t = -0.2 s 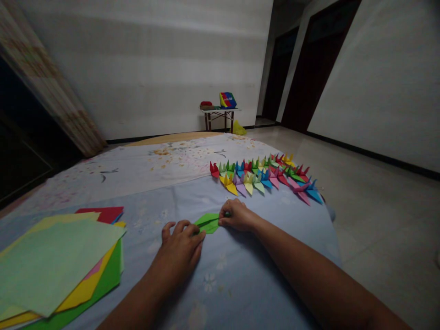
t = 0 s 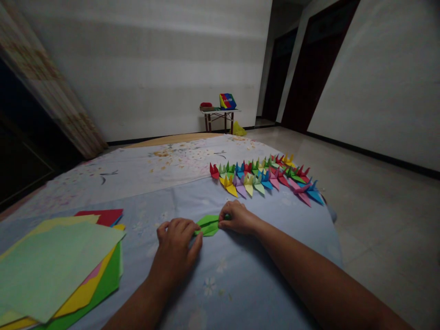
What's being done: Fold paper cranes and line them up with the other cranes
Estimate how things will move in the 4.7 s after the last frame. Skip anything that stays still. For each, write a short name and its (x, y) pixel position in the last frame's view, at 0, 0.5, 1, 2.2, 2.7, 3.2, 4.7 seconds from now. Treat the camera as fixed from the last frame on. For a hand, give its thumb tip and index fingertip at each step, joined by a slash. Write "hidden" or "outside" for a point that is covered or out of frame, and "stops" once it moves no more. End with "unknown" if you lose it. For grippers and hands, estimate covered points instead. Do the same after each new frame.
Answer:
left hand: (199, 236)/(202, 231) (201, 236)/(200, 227) (204, 240)/(210, 230) (205, 241)/(207, 232) (205, 238)/(206, 236) (203, 234)/(204, 237) (203, 244)/(210, 238)
right hand: (220, 226)/(220, 224) (215, 229)/(215, 225) (213, 224)/(213, 217) (217, 228)/(214, 228) (215, 238)/(213, 230) (214, 232)/(215, 231) (211, 229)/(216, 225)

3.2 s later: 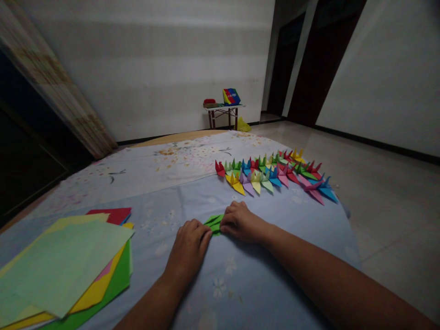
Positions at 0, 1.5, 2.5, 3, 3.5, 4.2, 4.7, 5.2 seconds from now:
left hand: (211, 233)/(212, 236) (211, 243)/(218, 236) (209, 241)/(212, 244) (209, 237)/(209, 243) (205, 229)/(205, 222) (206, 232)/(211, 230) (212, 243)/(216, 242) (213, 244)/(216, 242)
right hand: (222, 230)/(223, 230) (218, 227)/(224, 224) (226, 224)/(231, 221) (223, 215)/(224, 211) (224, 222)/(224, 218) (222, 219)/(223, 221) (227, 241)/(220, 233) (225, 242)/(221, 240)

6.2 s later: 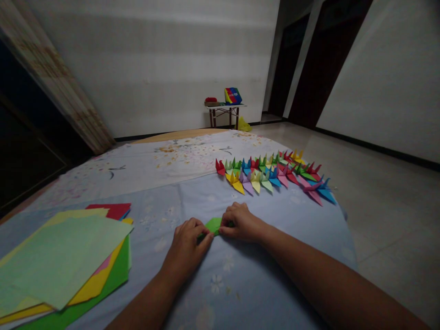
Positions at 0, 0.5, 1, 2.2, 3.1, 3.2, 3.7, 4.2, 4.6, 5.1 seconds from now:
left hand: (212, 235)/(211, 239) (211, 242)/(218, 229) (213, 249)/(218, 237) (208, 248)/(213, 244) (214, 241)/(214, 227) (212, 242)/(215, 226) (214, 234)/(216, 224) (207, 233)/(215, 228) (210, 237)/(212, 218) (214, 238)/(217, 228)
right hand: (220, 232)/(224, 230) (221, 231)/(223, 230) (219, 230)/(222, 226) (227, 229)/(228, 224) (224, 225)/(215, 218) (228, 228)/(216, 221) (220, 236)/(217, 229) (221, 233)/(217, 228) (222, 234)/(220, 230) (222, 237)/(217, 232)

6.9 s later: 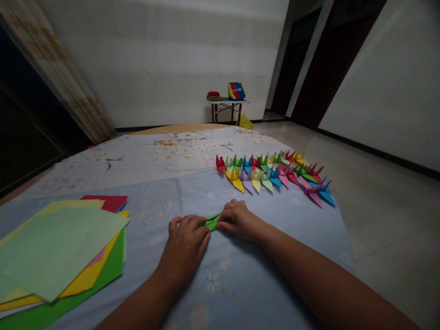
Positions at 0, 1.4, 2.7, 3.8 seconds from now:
left hand: (208, 234)/(213, 233) (212, 248)/(218, 230) (206, 245)/(209, 241) (204, 228)/(205, 225)
right hand: (218, 227)/(219, 225) (219, 225)/(222, 223) (230, 220)/(233, 218) (222, 214)/(222, 202)

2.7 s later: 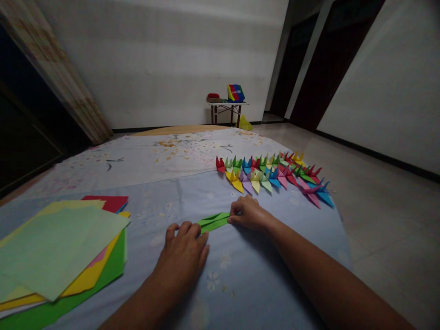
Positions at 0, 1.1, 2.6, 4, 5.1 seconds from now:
green folded origami paper: (212, 222) (211, 224) (200, 211) (211, 199) (208, 197)
left hand: (206, 244)/(209, 241) (204, 228)/(205, 225) (200, 214)/(198, 216) (210, 205)/(209, 205) (212, 207)/(211, 205)
right hand: (230, 221)/(233, 218) (223, 214)/(222, 203) (205, 208)/(204, 204) (216, 201)/(218, 199) (213, 205)/(213, 202)

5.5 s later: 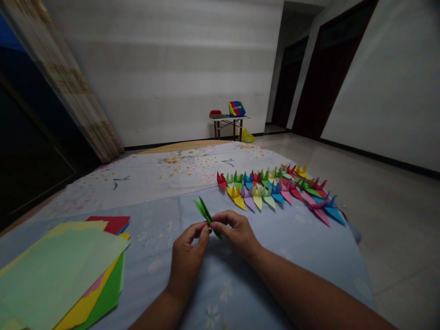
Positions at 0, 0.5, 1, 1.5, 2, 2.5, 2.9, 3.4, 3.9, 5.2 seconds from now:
green folded origami paper: (208, 218) (210, 220) (214, 219) (213, 222) (212, 222) (212, 218) (208, 218) (210, 220) (209, 226) (217, 245)
left hand: (210, 229)/(211, 226) (212, 228)/(210, 226) (213, 230)/(212, 228) (204, 220)/(201, 218) (211, 230)/(211, 228) (215, 234)/(215, 228) (213, 232)/(212, 226) (209, 228)/(211, 224) (206, 224)/(196, 217) (213, 243)/(216, 238)
right hand: (212, 226)/(213, 221) (214, 223)/(212, 221) (217, 223)/(216, 220) (216, 221)/(217, 218) (213, 225)/(216, 220) (215, 224)/(218, 220) (213, 224)/(216, 221) (213, 224)/(216, 220) (212, 225)/(217, 222) (220, 238)/(223, 229)

